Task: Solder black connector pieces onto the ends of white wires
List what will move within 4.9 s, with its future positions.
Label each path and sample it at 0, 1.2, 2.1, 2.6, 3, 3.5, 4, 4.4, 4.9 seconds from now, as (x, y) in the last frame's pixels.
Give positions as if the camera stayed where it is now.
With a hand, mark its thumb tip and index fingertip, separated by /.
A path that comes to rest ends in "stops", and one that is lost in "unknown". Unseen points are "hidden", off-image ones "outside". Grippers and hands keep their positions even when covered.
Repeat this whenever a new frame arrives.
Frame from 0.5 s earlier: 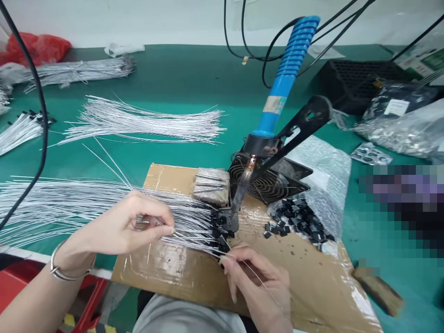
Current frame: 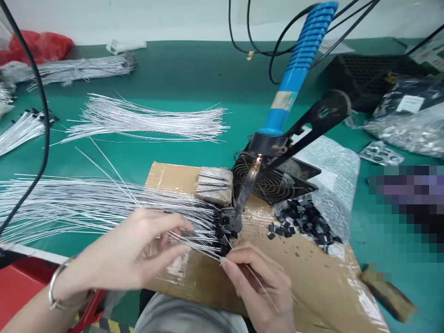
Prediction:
small bunch of white wires: (146, 211) (151, 227) stops
thin silver solder wire: (257, 278) (264, 269) (266, 270) (264, 265) (264, 264) (262, 266) (262, 266) (264, 266) (266, 262)
left hand: (186, 246)/(194, 236) (220, 240)/(216, 254) (222, 240)/(216, 255) (220, 242)/(213, 259) (218, 242)/(214, 258) (217, 241)/(216, 255) (215, 235)/(214, 249) (218, 239)/(218, 254) (218, 243)/(219, 259)
right hand: (227, 260)/(227, 277) (229, 245)/(226, 252) (233, 247)/(225, 244) (234, 246)/(228, 250) (235, 244)/(226, 251) (234, 243)/(226, 247) (233, 243)/(226, 243) (234, 244)/(227, 245) (233, 246)/(231, 258)

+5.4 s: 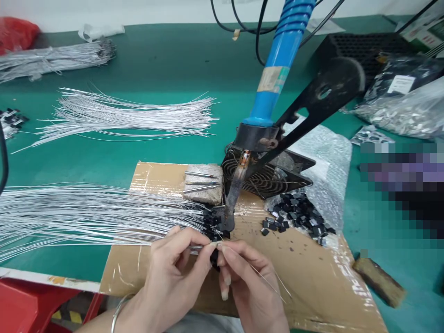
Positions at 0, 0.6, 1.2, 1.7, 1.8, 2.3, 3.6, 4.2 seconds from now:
small bunch of white wires: (132, 239) (131, 237) (130, 239) (133, 239) (134, 239) (136, 237) (140, 236) (140, 231)
thin silver solder wire: (255, 269) (315, 287) (314, 283) (288, 277) (282, 275) (272, 273) (266, 271) (269, 257)
small black connector piece: (265, 232) (265, 232) (266, 236) (243, 245) (236, 246) (224, 243) (225, 227) (224, 217)
left hand: (206, 243)/(209, 259) (204, 238)/(208, 241) (204, 241)/(209, 251) (209, 242)/(214, 251) (212, 245)/(217, 255) (215, 243)/(220, 254) (218, 226)/(219, 237) (217, 217)/(221, 227)
right hand: (224, 247)/(217, 251) (274, 239)/(275, 237) (264, 237)/(271, 235) (244, 239)/(244, 238) (234, 241)/(235, 241) (226, 242)/(226, 240) (250, 241)/(252, 265) (245, 229)/(252, 253)

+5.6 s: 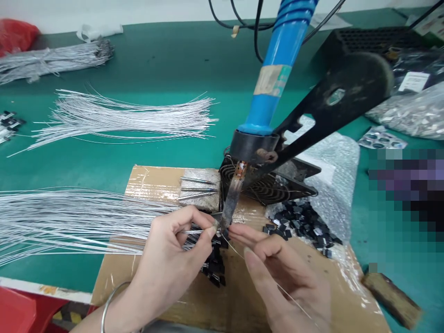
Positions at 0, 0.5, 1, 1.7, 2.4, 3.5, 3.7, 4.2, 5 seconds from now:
thin silver solder wire: (268, 277) (267, 277) (267, 279) (270, 282) (270, 284) (267, 285) (266, 284) (262, 281) (260, 283)
right hand: (244, 241)/(252, 271) (243, 242)/(251, 271) (241, 245)/(249, 271) (241, 241)/(247, 270) (238, 244)/(245, 269) (238, 246)/(244, 271) (236, 246)/(242, 269) stops

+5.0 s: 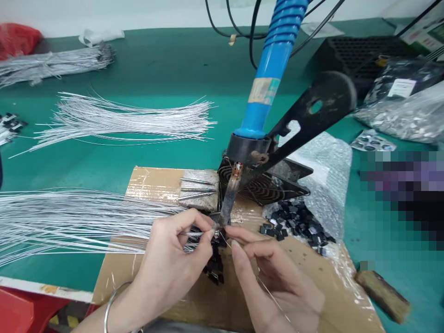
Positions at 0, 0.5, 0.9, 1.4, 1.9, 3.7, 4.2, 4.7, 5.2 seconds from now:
thin silver solder wire: (257, 277) (258, 278) (259, 278) (259, 280) (259, 280) hidden hidden (260, 304) (259, 301)
small bunch of white wires: hidden hidden hidden hidden hidden hidden (92, 139) (132, 219) (123, 224)
left hand: (208, 232)/(211, 242) (210, 233)/(213, 244) (209, 235)/(212, 244) (209, 234)/(214, 244) (209, 234)/(212, 243) (176, 148)/(176, 139) (148, 132)/(148, 139) (166, 246)/(161, 254) (171, 248)/(165, 258)

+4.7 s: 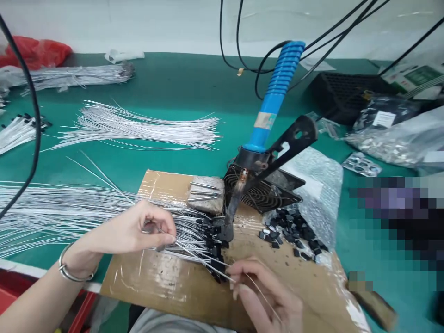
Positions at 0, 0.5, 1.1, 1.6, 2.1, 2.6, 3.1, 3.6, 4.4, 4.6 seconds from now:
thin silver solder wire: (261, 293) (259, 292) (251, 289) (255, 281) (256, 283) (256, 282) (253, 275) stops
small bunch of white wires: (149, 213) (142, 216) (139, 234) (141, 234) (142, 235) stops
left hand: (178, 239)/(172, 247) (182, 241)/(176, 251) (215, 265)/(213, 280) (216, 252)/(211, 268) (217, 255)/(214, 271) (215, 254)/(212, 272) (215, 255)/(209, 274) (214, 255)/(209, 274) (214, 251)/(213, 266) (214, 248)/(212, 263)
right hand: (231, 271)/(229, 283) (228, 264)/(230, 284) (235, 265)/(230, 280) (230, 258)/(220, 261) (225, 261)/(222, 266) (230, 259)/(222, 257) (229, 259)/(222, 264) (228, 259)/(220, 265) (231, 255)/(220, 255) (230, 256)/(220, 254)

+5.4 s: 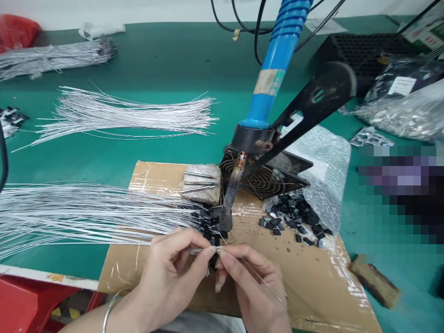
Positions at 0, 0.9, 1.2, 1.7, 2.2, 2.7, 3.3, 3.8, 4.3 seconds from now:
thin silver solder wire: (253, 271) (251, 270) (262, 274) (314, 285) (316, 287) (264, 294) (272, 285) (269, 280) (264, 274)
small black connector piece: (277, 231) (277, 231) (277, 231) (278, 231) (269, 247) (226, 252) (230, 249) (224, 243) (222, 240)
left hand: (210, 247)/(212, 263) (208, 246)/(209, 261) (207, 242)/(209, 256) (204, 241)/(206, 246) (205, 238)/(209, 247) (207, 239)/(212, 249) (209, 240)/(212, 249) (214, 243)/(217, 256) (213, 240)/(217, 253)
right hand: (223, 254)/(218, 258) (225, 253)/(218, 252) (242, 250)/(231, 245) (278, 231)/(285, 232) (271, 246)/(273, 244) (229, 258)/(224, 253) (236, 251)/(233, 247) (229, 244)/(224, 239) (227, 245)/(221, 234)

